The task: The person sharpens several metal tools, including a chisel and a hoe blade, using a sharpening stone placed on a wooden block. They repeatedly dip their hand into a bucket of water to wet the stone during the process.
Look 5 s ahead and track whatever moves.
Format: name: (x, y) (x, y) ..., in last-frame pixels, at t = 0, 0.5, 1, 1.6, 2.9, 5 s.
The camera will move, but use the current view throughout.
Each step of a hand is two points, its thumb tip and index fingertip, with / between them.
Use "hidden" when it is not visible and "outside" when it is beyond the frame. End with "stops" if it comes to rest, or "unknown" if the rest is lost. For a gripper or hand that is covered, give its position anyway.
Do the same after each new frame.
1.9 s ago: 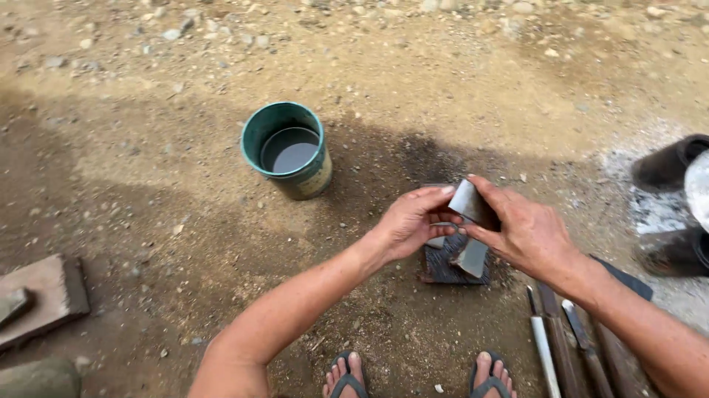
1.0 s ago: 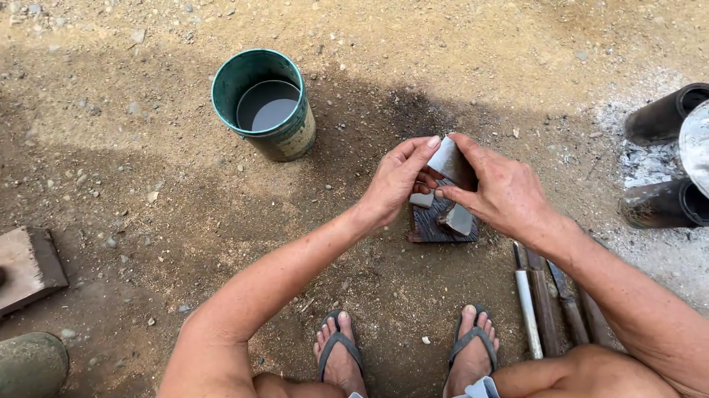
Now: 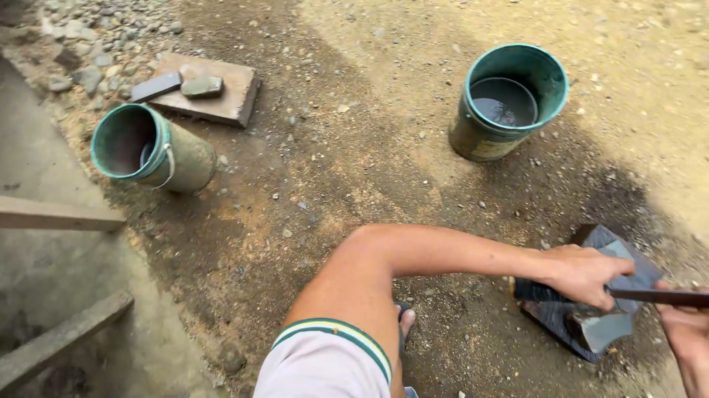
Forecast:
wide flat chisel with black handle: (626, 294) (633, 276) (687, 271) (632, 231) outside (388, 273)
left hand: (607, 307)/(629, 274) (575, 297)/(589, 270) (579, 275)/(593, 254) (544, 229)/(548, 205) (619, 316)/(614, 311) (399, 287)/(398, 259)
right hand: outside (697, 288)/(684, 283) (699, 281)/(690, 276) outside (604, 359)/(648, 347) (622, 327)/(635, 316)

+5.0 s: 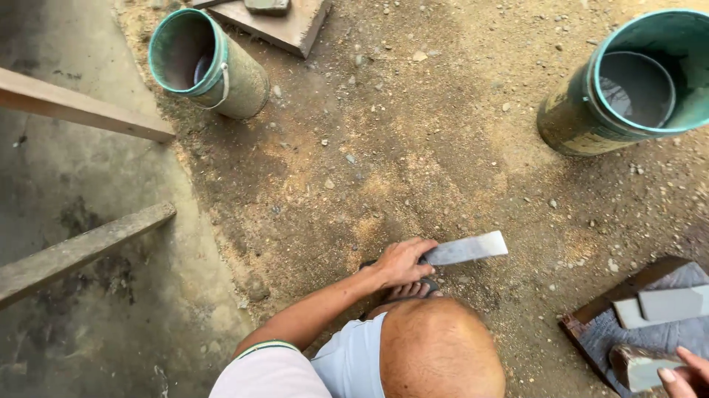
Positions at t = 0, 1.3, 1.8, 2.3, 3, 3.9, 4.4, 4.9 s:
wide flat chisel with black handle: (434, 256) (491, 213) (542, 278) stops
left hand: (431, 271)/(435, 243) (453, 210)/(453, 186) (527, 262)/(547, 238) (601, 354)/(625, 339) outside outside (705, 336)/outside (590, 153)/(589, 138)
right hand: (657, 366)/(675, 359) outside outside outside outside outside outside outside

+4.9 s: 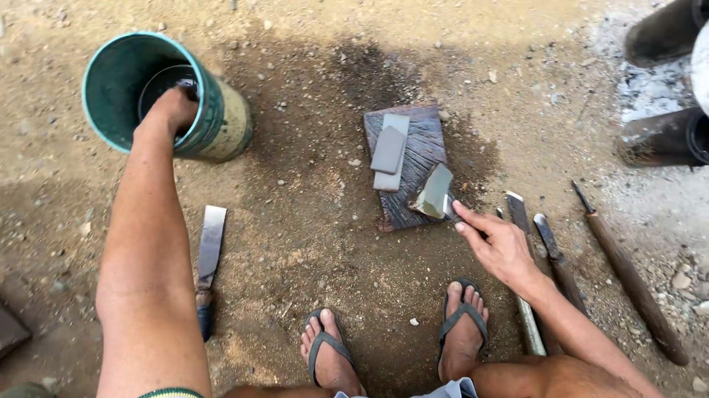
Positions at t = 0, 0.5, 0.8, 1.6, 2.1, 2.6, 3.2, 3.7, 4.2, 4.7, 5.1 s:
long wooden-handled skew chisel: (537, 290) (585, 305) (608, 298) (618, 293) (618, 308) (611, 305) (613, 302) (580, 253) (619, 245) (616, 258) (615, 256)
left hand: (204, 103)/(192, 93) (439, 162)/(433, 171) (446, 221)/(434, 167) (439, 227)/(425, 185) (434, 224)/(424, 182) stops
right hand: (462, 226)/(458, 200) (460, 216)/(453, 193) (466, 211)/(454, 184) (453, 206)/(442, 181) (450, 215)/(438, 192) (447, 218)/(437, 193) (449, 214)/(439, 192) (493, 168)/(495, 137) (469, 193)/(450, 172) (452, 206)/(447, 190) (445, 215)/(437, 197)

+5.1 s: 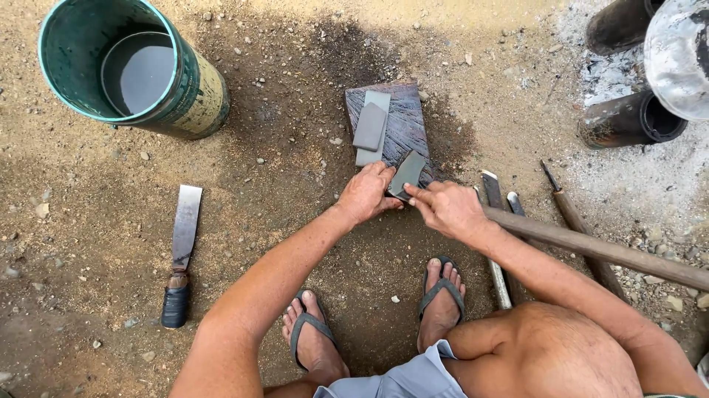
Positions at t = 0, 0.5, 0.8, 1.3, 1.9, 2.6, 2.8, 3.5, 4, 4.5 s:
long wooden-handled skew chisel: (571, 240) (538, 241) (409, 190) (528, 236) (578, 248) (547, 256) (550, 256) (571, 285) (573, 272) (589, 261)
left hand: (400, 208)/(393, 168) (399, 211)/(391, 178) (384, 208)/(372, 176) (390, 212)/(380, 179) (395, 208)/(389, 169) (397, 208)/(391, 169) stops
right hand: (413, 201)/(405, 184) (416, 211)/(410, 196) (400, 203)/(393, 185) (407, 196)/(403, 182) (413, 202)/(409, 188) (443, 174)/(435, 158) (431, 182)/(421, 160) (416, 204)/(407, 181) (415, 194)/(406, 169) (453, 171)/(448, 152)

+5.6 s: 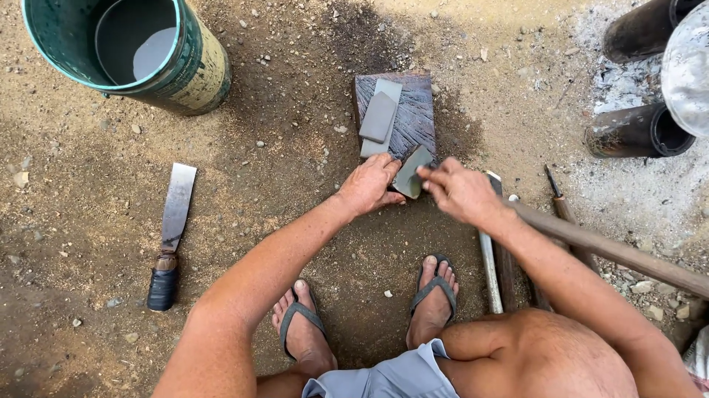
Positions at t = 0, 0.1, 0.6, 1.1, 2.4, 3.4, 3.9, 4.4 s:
long wooden-handled skew chisel: (576, 235) (582, 240) (579, 241) (591, 251) (559, 291) (570, 276) (578, 226) (578, 232)
right hand: (424, 194)/(418, 179) (431, 174)/(429, 157) (429, 183)/(424, 166) (463, 163)/(458, 145) (417, 196)/(411, 170) (443, 169)/(437, 148) (427, 182)/(422, 166) (426, 184)/(424, 168)

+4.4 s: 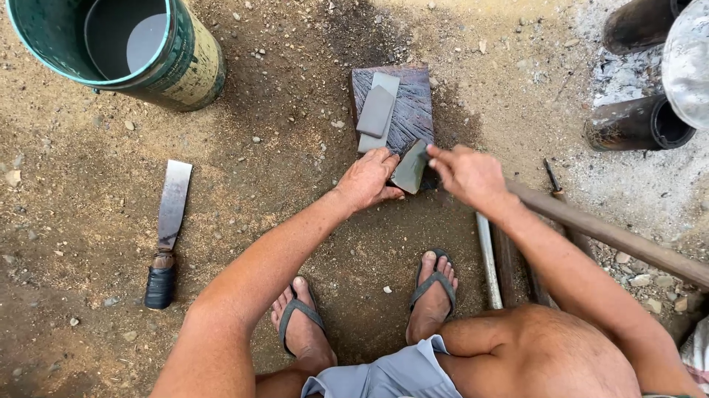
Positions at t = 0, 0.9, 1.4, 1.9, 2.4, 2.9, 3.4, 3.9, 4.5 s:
long wooden-handled skew chisel: (582, 223) (550, 254) (559, 272) (559, 274) (548, 245) (578, 233) (573, 233) (593, 226) (477, 291)
left hand: (400, 200)/(395, 156) (397, 198)/(392, 156) (398, 197)/(393, 154) (397, 197)/(392, 153) (400, 197)/(396, 155) (399, 196)/(393, 155) (398, 198)/(391, 154) (399, 196)/(393, 154) (419, 189)/(425, 184)
right hand: (427, 177)/(423, 161) (449, 168)/(442, 151) (426, 177)/(420, 152) (420, 177)/(411, 151) (468, 144)/(468, 117) (430, 174)/(423, 153) (419, 186)/(416, 166) (450, 138)/(452, 129) (440, 195)/(420, 209)

